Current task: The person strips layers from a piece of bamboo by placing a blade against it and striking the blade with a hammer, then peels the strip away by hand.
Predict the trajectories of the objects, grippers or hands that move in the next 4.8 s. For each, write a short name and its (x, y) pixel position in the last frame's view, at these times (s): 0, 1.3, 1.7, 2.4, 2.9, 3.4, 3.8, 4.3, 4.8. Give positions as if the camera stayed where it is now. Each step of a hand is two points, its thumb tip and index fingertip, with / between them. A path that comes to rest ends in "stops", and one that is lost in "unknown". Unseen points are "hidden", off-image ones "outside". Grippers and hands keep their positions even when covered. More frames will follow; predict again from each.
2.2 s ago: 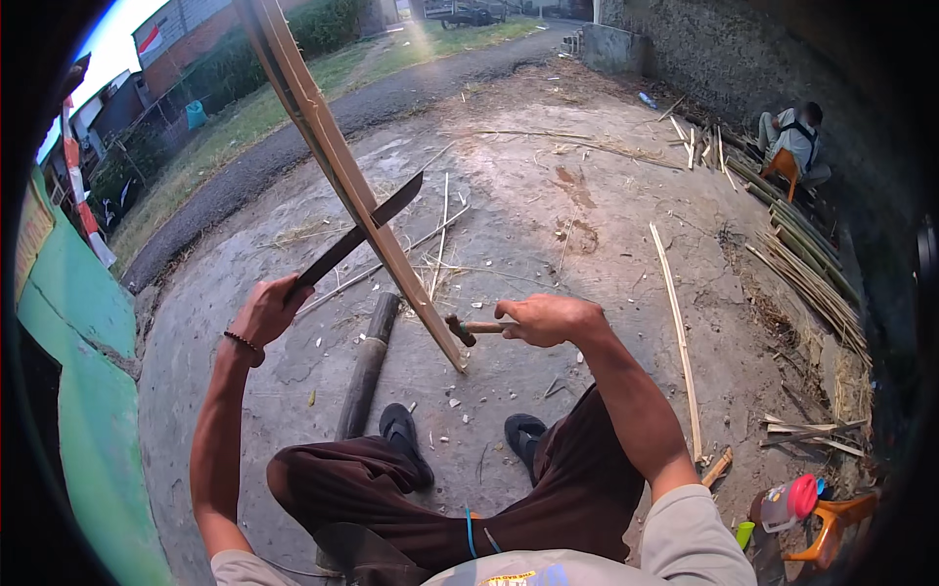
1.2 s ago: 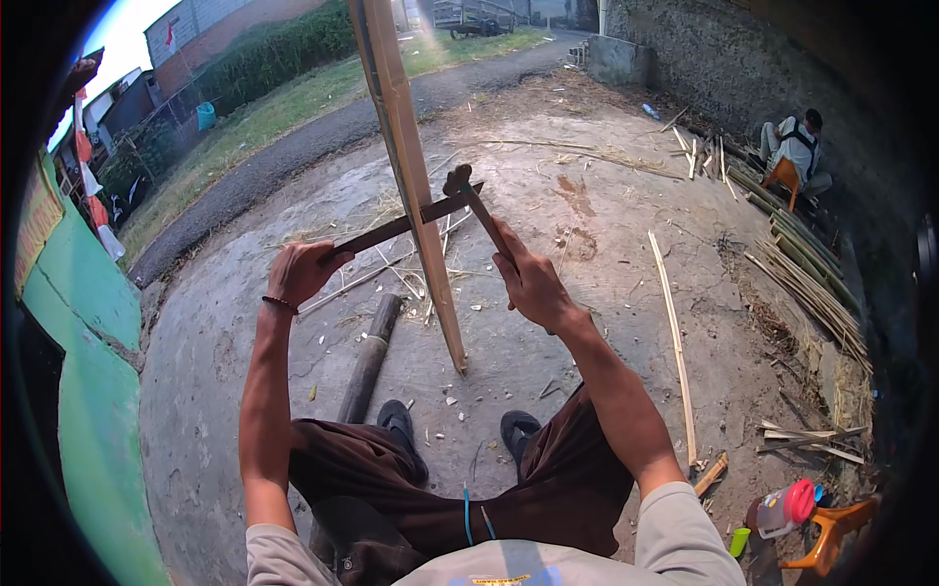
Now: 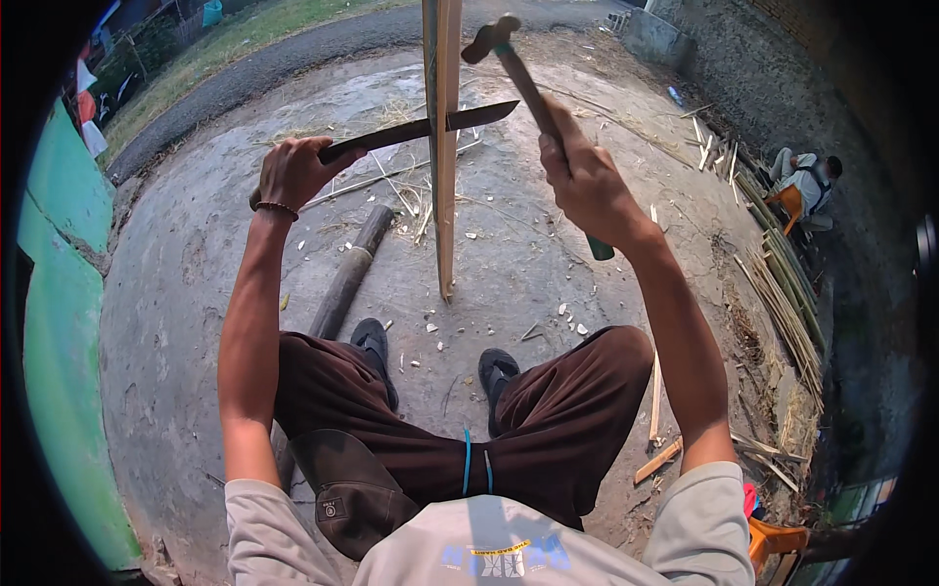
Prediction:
machete with wooden handle: (384, 138) (380, 134) (367, 144) (390, 170) (390, 166) (376, 185) (364, 201) (385, 197) (403, 194)
hammer with teal grip: (540, 114) (623, 132) (616, 144) (516, 167) (574, 200) (591, 189) (596, 174) (558, 208) (507, 214)
wide green bamboo piece: (443, 125) (440, 184) (441, 193) (442, 191) (452, 215) (451, 225) (444, 231) (452, 229) (450, 215)
left hand: (362, 151)/(328, 155) (362, 153)/(337, 148) (366, 160)/(341, 152) (379, 184)/(351, 171) (384, 177)/(359, 169) (385, 177)/(359, 171) (385, 189)/(354, 192) (393, 191)/(361, 192) (391, 208)/(370, 200)
right hand: (542, 143)/(541, 107) (556, 104)/(566, 129) (573, 32)/(579, 58) (506, 177)/(517, 181) (531, 149)/(528, 155) (558, 88)/(561, 113) (563, 87)/(565, 108) (529, 174)/(531, 182) (503, 217)/(517, 230)

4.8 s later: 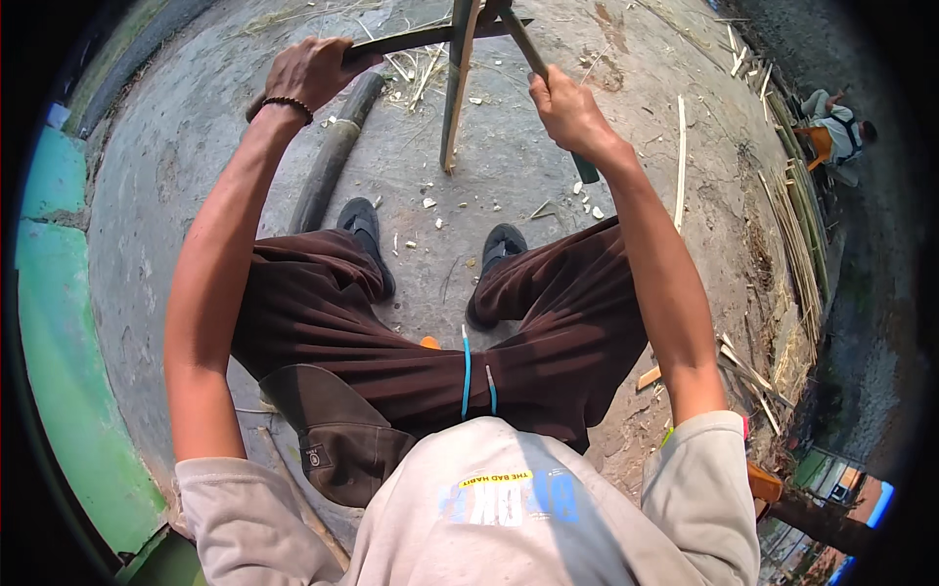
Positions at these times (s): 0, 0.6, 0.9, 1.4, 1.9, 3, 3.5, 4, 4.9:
machete with wooden handle: (396, 42) (403, 38) (407, 45) (354, 70) (350, 81) (387, 72) (397, 78) (402, 81) (405, 88)
hammer with teal grip: (537, 67) (597, 79) (541, 73) (611, 109) (594, 104) (603, 75) (559, 66) (514, 112) (524, 107)
wide green bamboo piece: (459, 66) (458, 70) (459, 74) (456, 114) (453, 116) (450, 86) (455, 89) (456, 96) (460, 101)
left hand: (380, 59)/(352, 54) (381, 61)/(348, 62) (387, 64)/(356, 62) (380, 69)/(344, 68) (370, 79)/(341, 76) (374, 85)/(344, 86) (383, 91)/(357, 91) (383, 96)/(360, 96) (387, 102)/(362, 98)
right hand: (532, 70)/(548, 88) outside/(570, 8) (540, 63)/(546, 79) outside/(577, 38) outside/(593, 32) outside/(578, 33) (540, 43)/(544, 58) (508, 116)/(521, 131) (512, 108)/(531, 117)

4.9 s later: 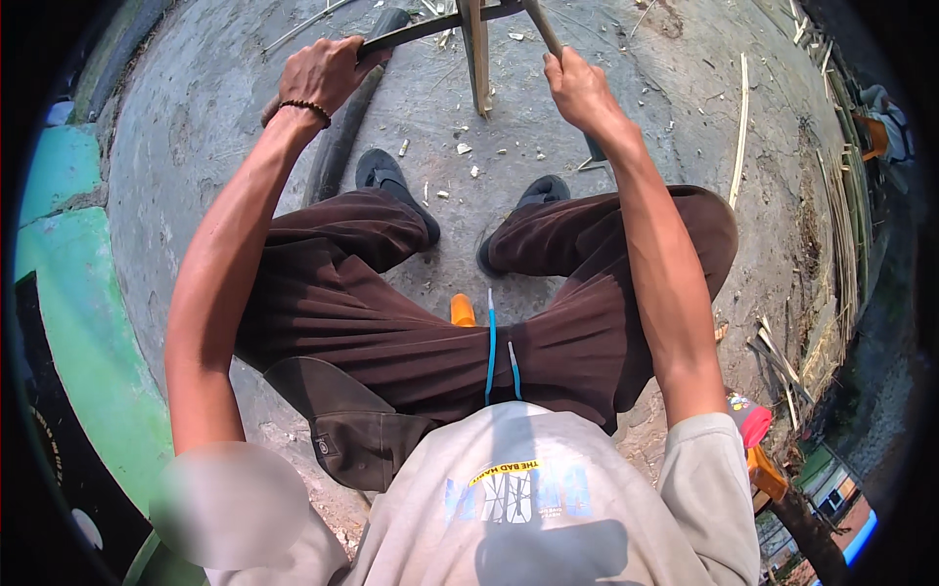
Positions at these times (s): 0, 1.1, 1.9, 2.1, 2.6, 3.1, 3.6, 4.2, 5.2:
machete with wooden handle: (408, 34) (398, 51) (425, 65) (420, 58) (427, 63) (425, 62) (430, 74) (430, 79) (420, 82)
hammer with teal grip: (555, 50) (615, 14) (514, 80) (590, 1) outside (545, 34) (505, 102) (503, 65) (558, 12)
wide green bamboo piece: (475, 44) (466, 45) (480, 12) (471, 22) (475, 30) (467, 58) (468, 71) (473, 58) (466, 26)
left hand: (387, 52)/(358, 50) (385, 69)/(350, 73) (414, 81)/(388, 89) (408, 78)/(382, 87) (406, 78)/(390, 84) (408, 83)/(392, 93) (416, 91)/(397, 96) (416, 99)/(396, 99) (397, 100)/(391, 109)
right hand: (539, 51)/(563, 62) outside/(579, 19) (504, 84)/(514, 88) (534, 28)/(528, 41) (555, 15)/(530, 43) (521, 43)/(521, 73) (491, 100)/(503, 126) (494, 68)/(508, 105) (548, 28)/(542, 68)

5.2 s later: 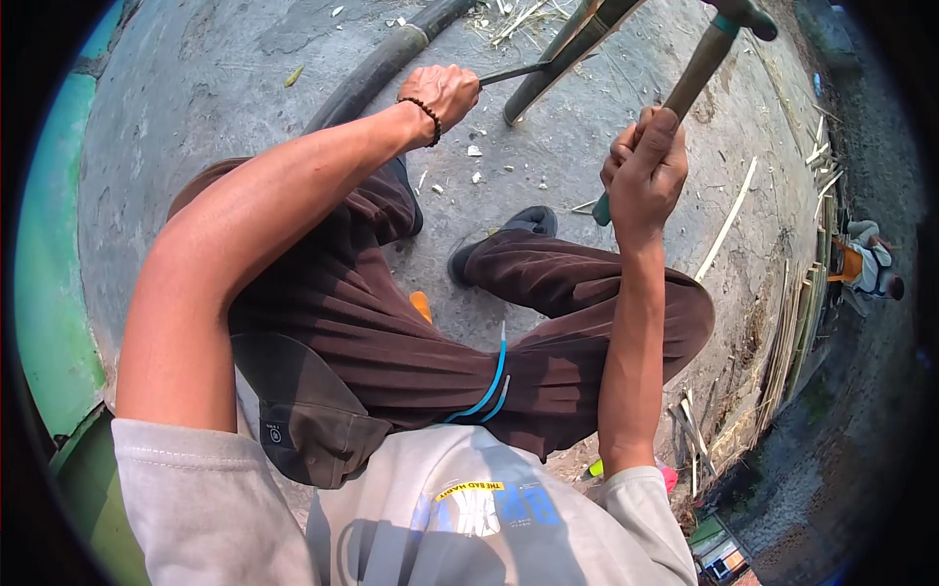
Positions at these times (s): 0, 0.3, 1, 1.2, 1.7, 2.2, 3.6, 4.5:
machete with wooden handle: (496, 78) (495, 81) (505, 88) (505, 84) (497, 74) (487, 80) (483, 75) (480, 58)
hammer with teal grip: (681, 100) (571, 126) (573, 139) (597, 116) (592, 127) (660, 90) (590, 109) (593, 113)
wide green bamboo piece: (566, 50) (552, 61) (570, 70) (567, 64) (562, 74) (555, 69) (542, 69) (531, 29)
left hand: (466, 84)/(453, 89) (466, 97)/(450, 96) (483, 98)/(466, 97) (470, 90)/(460, 95) (472, 85)/(452, 77) (457, 88)/(442, 81) (450, 77)/(433, 70) (451, 66)/(430, 59)
right hand: (668, 109)/(637, 134) (565, 126)/(563, 156) (564, 135)/(567, 166) (590, 122)/(585, 149) (583, 123)/(590, 135) (653, 84)/(633, 104) (588, 97)/(575, 126) (585, 103)/(575, 123)

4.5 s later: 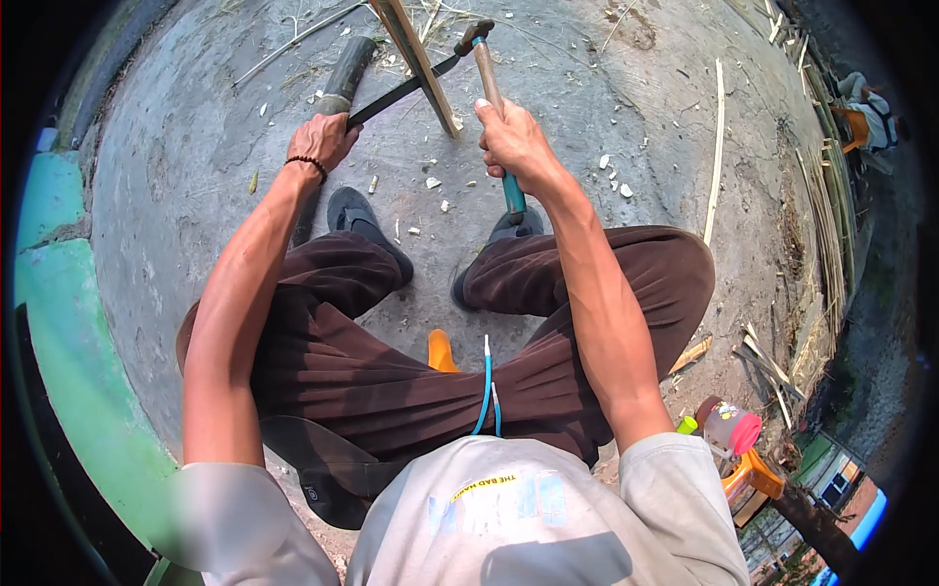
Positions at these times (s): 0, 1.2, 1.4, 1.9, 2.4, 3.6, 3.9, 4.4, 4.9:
machete with wooden handle: (381, 103) (393, 110) (407, 109) (415, 112) (397, 112) (389, 108) (374, 110) (396, 114) (416, 128)
hammer with teal grip: (493, 103) (530, 66) (529, 65) (554, 66) outside (504, 122) (528, 97) (518, 102) (532, 126)
wide green bamboo piece: (411, 51) (469, 6) (483, 4) outside (475, 9) (453, 104) (441, 108) (455, 103) (474, 105)
left hand: (358, 125)/(340, 127) (372, 120)/(355, 125) (389, 121)/(372, 126) (394, 124)/(381, 127) (375, 124)/(357, 126) (370, 120)/(358, 114) (358, 127)/(345, 124) (382, 127)/(366, 130) (395, 145)/(379, 144)
right hand: (479, 99)/(483, 121) (544, 43)/(522, 66) (529, 47)/(511, 71) (552, 55)/(541, 80) outside (499, 116)/(503, 132) (521, 75)/(513, 108) (503, 93)/(507, 117) (523, 122)/(528, 140)

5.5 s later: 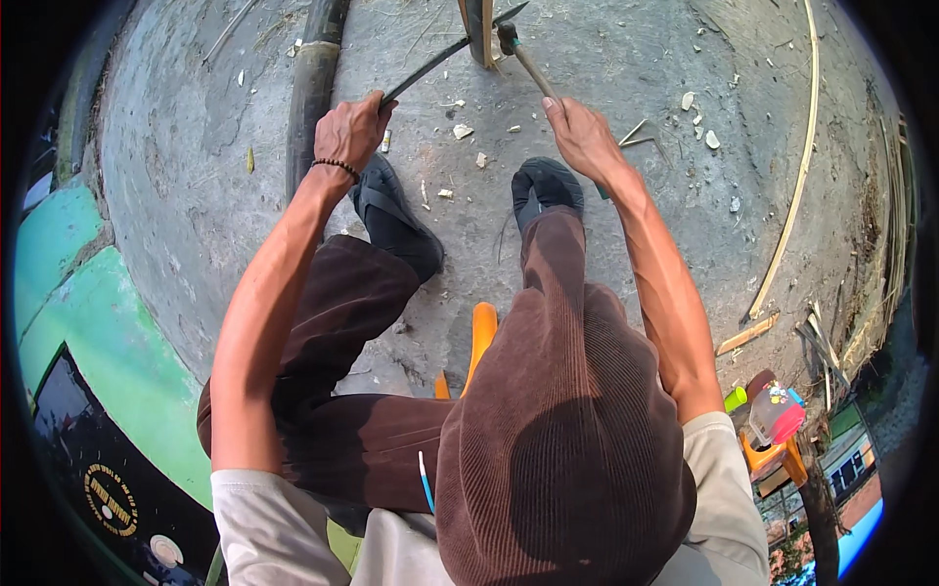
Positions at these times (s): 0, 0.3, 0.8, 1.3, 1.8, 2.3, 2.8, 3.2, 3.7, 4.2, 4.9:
machete with wooden handle: (414, 78) (419, 81) (422, 90) (412, 92) (424, 88) (419, 90) (439, 115) (508, 131) (589, 111) (596, 113) (607, 127)
hammer with teal grip: (547, 94) (566, 48) (544, 82) (530, 49) (532, 81) (531, 106) (590, 136) (610, 134) stops
wide green bamboo piece: (478, 26) (474, 22) (463, 28) (454, 30) (460, 23) (422, 19) outside stops
thin pale bamboo strip: hidden hidden hidden hidden hidden (291, 36) (324, 103) (338, 121) (350, 103) (344, 104) (295, 28)
left hand: (392, 103)/(373, 107) (402, 104)/(383, 110) (401, 117)/(382, 123) (394, 115)/(375, 121) (405, 111)/(385, 116) (403, 109)/(382, 118) (442, 131)/(418, 148) (510, 138)/(524, 157) (453, 111)/(472, 111) (305, 120)/(315, 121) (322, 17)/(267, 50)
right hand: (542, 98)/(555, 113) (546, 46)/(553, 61) (540, 87)/(555, 97) (522, 48)/(541, 61) (526, 74)/(538, 96) (529, 112)/(544, 134) (593, 145)/(593, 153) (612, 149)/(607, 147) (588, 175)/(600, 163) (587, 157)/(596, 166) (619, 198)/(619, 212)

